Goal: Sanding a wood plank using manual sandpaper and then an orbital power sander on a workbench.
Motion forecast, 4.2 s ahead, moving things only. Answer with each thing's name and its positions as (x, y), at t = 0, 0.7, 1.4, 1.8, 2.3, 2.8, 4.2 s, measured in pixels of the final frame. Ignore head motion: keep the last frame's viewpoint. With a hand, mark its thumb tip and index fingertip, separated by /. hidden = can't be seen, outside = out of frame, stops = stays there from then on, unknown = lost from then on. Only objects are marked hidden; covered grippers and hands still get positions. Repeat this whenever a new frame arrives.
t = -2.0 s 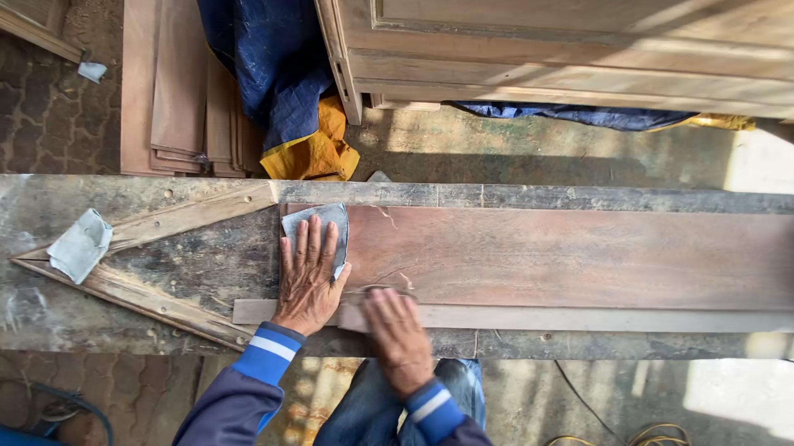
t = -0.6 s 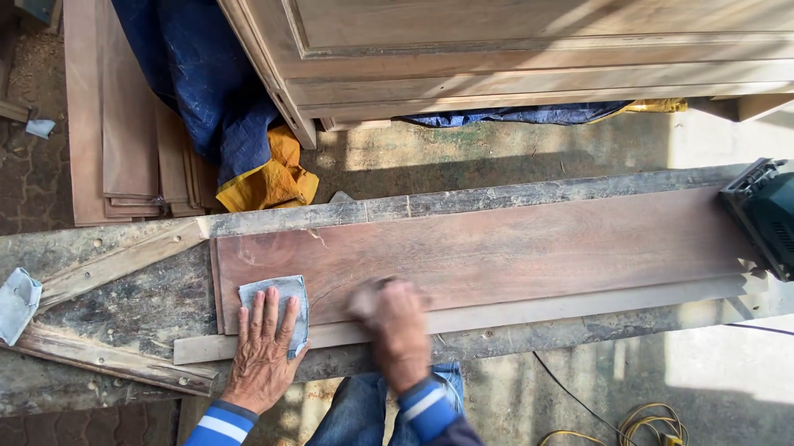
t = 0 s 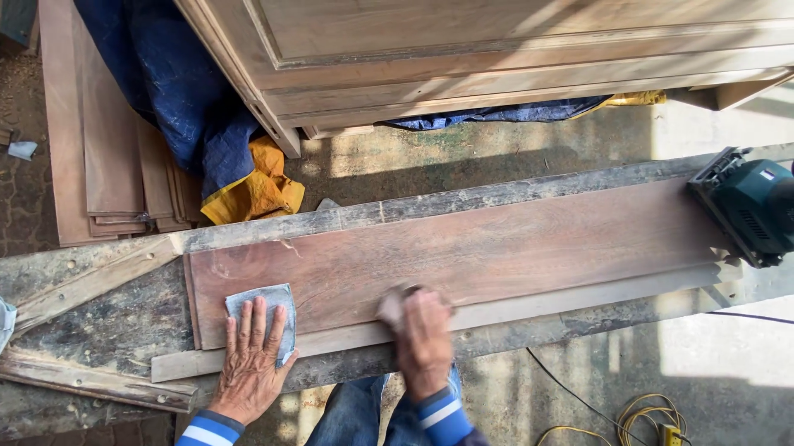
light blue sandpaper sheet: (264, 316) (429, 286) (533, 266) (426, 243) (425, 242) (424, 247) (582, 235)
crumpled brown sandpaper piece: (403, 306) (618, 247) (620, 241) (624, 241) (614, 219) (589, 185) (683, 231)
left hand: (299, 355)/(282, 307) (451, 326)/(443, 277) (551, 306)/(550, 259) (437, 289)/(446, 241) (429, 281)/(445, 238) (428, 284)/(444, 242) (581, 274)/(604, 242)
right hand: (428, 312)/(434, 291) (601, 261)/(618, 245) (603, 257)/(618, 237) (611, 256)/(616, 237) (605, 234)/(615, 212) (581, 198)/(593, 180) (667, 244)/(680, 230)

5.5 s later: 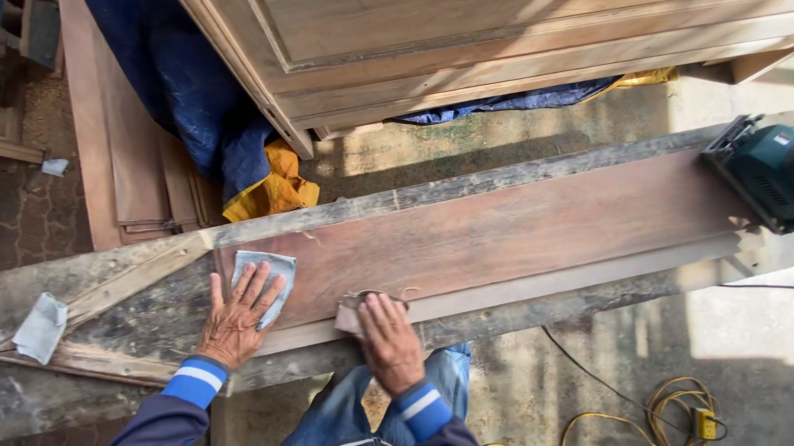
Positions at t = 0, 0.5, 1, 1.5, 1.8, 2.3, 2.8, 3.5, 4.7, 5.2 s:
light blue sandpaper sheet: (263, 282) (255, 280) (261, 281) (263, 280) (258, 280) (392, 282) (392, 286) (402, 293) (283, 295) (283, 294)
crumpled brown sandpaper piece: (363, 311) (301, 323) (338, 309) (347, 316) (457, 267) (506, 234) (502, 238) (504, 240) (346, 315) (366, 310)
left hand: (279, 315)/(285, 279) (270, 316)/(274, 278) (271, 317)/(280, 276) (272, 316)/(278, 277) (271, 318)/(278, 275) (381, 309)/(406, 284) (384, 317)/(405, 288) (403, 324)/(418, 291) (281, 327)/(298, 292) (281, 331)/(298, 290)
right hand: (368, 333)/(369, 302) (316, 330)/(320, 306) (342, 322)/(347, 299) (359, 330)/(350, 307) (454, 276)/(466, 265) (493, 251)/(507, 235) (490, 253)/(504, 236) (491, 255)/(507, 237) (358, 329)/(348, 307) (369, 325)/(372, 302)

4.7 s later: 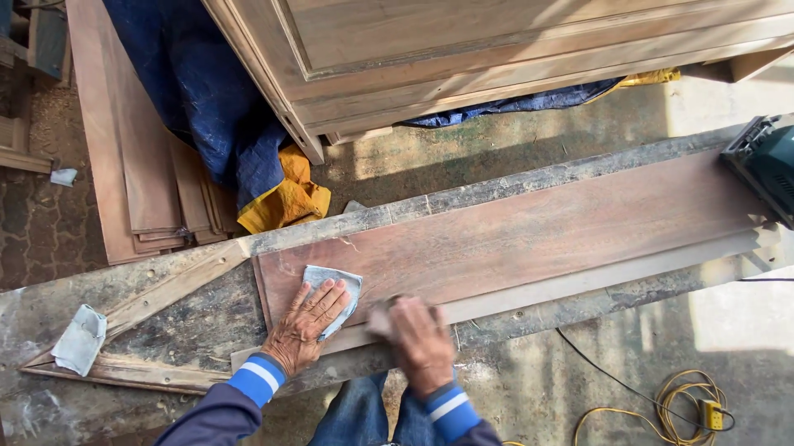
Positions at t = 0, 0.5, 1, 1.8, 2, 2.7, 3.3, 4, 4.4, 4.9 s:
light blue sandpaper sheet: (331, 296) (330, 295) (333, 299) (442, 296) (491, 284) (441, 299) (409, 285) (361, 286) (364, 284) (530, 275)
crumpled brown sandpaper piece: (392, 316) (414, 310) (418, 313) (625, 238) (620, 235) (623, 234) (619, 247) (472, 293) (526, 273) (631, 226)
left hand: (329, 328)/(347, 293) (328, 332)/(346, 291) (332, 336)/(354, 293) (455, 309)/(446, 279) (481, 303)/(485, 274) (440, 323)/(449, 291) (422, 315)/(423, 277) (376, 318)/(379, 278) (380, 317)/(382, 276) (523, 302)/(545, 272)
right hand: (404, 329)/(395, 307) (417, 325)/(421, 302) (420, 326)/(426, 300) (610, 257)/(624, 244) (609, 256)/(623, 242) (613, 252)/(625, 234) (602, 262)/(620, 246) (478, 306)/(489, 284) (517, 282)/(531, 269) (616, 240)/(634, 225)

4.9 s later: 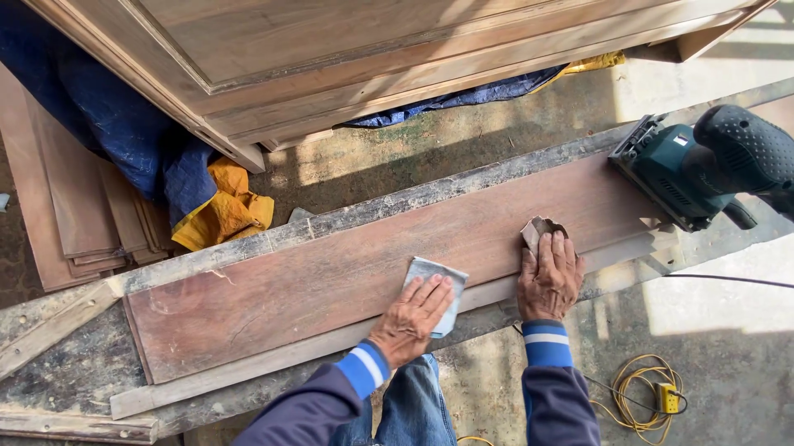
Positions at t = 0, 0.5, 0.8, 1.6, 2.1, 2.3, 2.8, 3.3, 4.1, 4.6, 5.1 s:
light blue sandpaper sheet: (434, 291) (449, 279) (452, 280) (431, 292) (411, 289) (265, 295) (262, 295) (259, 291) (260, 293) (259, 290) (237, 299)
crumpled brown sandpaper piece: (542, 235) (540, 230) (539, 231) (540, 229) (542, 233) (398, 289) (405, 296) (368, 303) (524, 240) (563, 221) (564, 212)
left hand: (428, 319)/(448, 289) (448, 311)/(464, 278) (449, 303)/(465, 275) (429, 318)/(443, 289) (398, 311)/(421, 284) (262, 321)/(282, 291) (260, 325)/(278, 292) (262, 326)/(276, 289) (264, 322)/(276, 288) (256, 321)/(274, 287) (256, 292)/(262, 275)
right hand: (528, 250)/(546, 235) (525, 249)/(542, 232) (525, 249)/(542, 230) (525, 247)/(542, 229) (522, 251)/(539, 236) (400, 306)/(408, 281) (397, 309)/(412, 293) (364, 308)/(377, 295) (514, 251)/(528, 237) (557, 231)/(567, 218) (555, 226)/(567, 209)

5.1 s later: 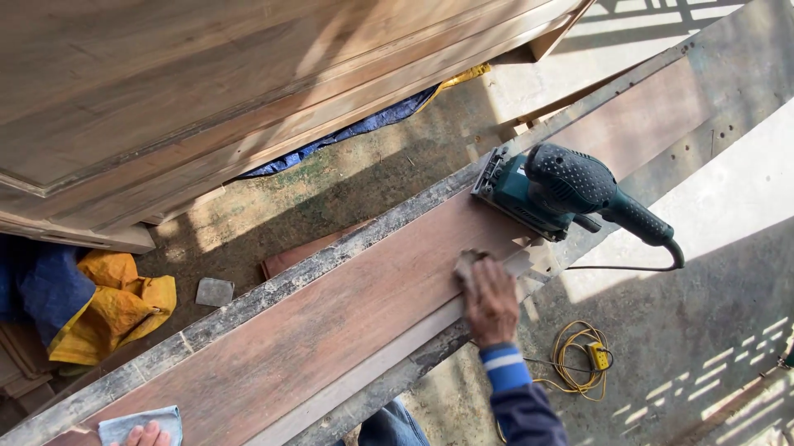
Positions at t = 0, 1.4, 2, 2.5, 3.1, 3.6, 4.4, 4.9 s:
light blue sandpaper sheet: (143, 429) (156, 428) (161, 429) (161, 428) (152, 428) (154, 427) (149, 425) outside
crumpled brown sandpaper piece: (473, 265) (258, 337) (284, 321) (317, 309) (334, 326) (316, 350) (467, 258) (376, 303)
left hand: (169, 410)/(172, 389) outside/(168, 424) outside/(173, 423) outside/(176, 417) outside/(171, 416) outside/(171, 416) outside/(162, 417) outside/(123, 445)
right hand: (467, 281)/(476, 262) (264, 357)/(262, 327) (288, 339)/(285, 311) (321, 327)/(318, 300) (341, 339)/(340, 314) (320, 367)/(319, 337) (449, 274)/(464, 258) (367, 320)/(382, 302)

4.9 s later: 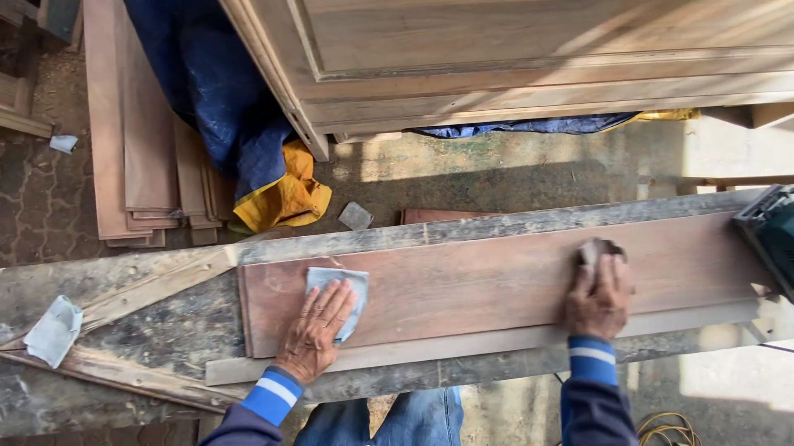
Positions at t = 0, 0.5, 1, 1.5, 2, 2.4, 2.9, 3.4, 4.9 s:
light blue sandpaper sheet: (336, 297) (260, 326) (261, 322) (265, 320) (266, 320) (267, 322) (518, 321) (563, 322) (526, 241)
crumpled brown sandpaper piece: (600, 255) (436, 254) (420, 282) (379, 325) (409, 324) (418, 336) (678, 263) (680, 257) (706, 255)
left hand: (328, 330)/(353, 292) (260, 362)/(274, 318) (270, 359)/(275, 315) (270, 360)/(280, 313) (278, 357)/(283, 312) (300, 344)/(284, 312) (524, 350)/(531, 310) (582, 346)/(580, 312) (546, 258)/(536, 226)
right hand: (587, 267)/(604, 256) (434, 264)/(441, 258) (419, 295)/(428, 278) (382, 340)/(388, 318) (402, 342)/(414, 319) (430, 350)/(440, 325) (667, 282)/(680, 269) (666, 277)/(683, 264) (699, 277)/(713, 259)

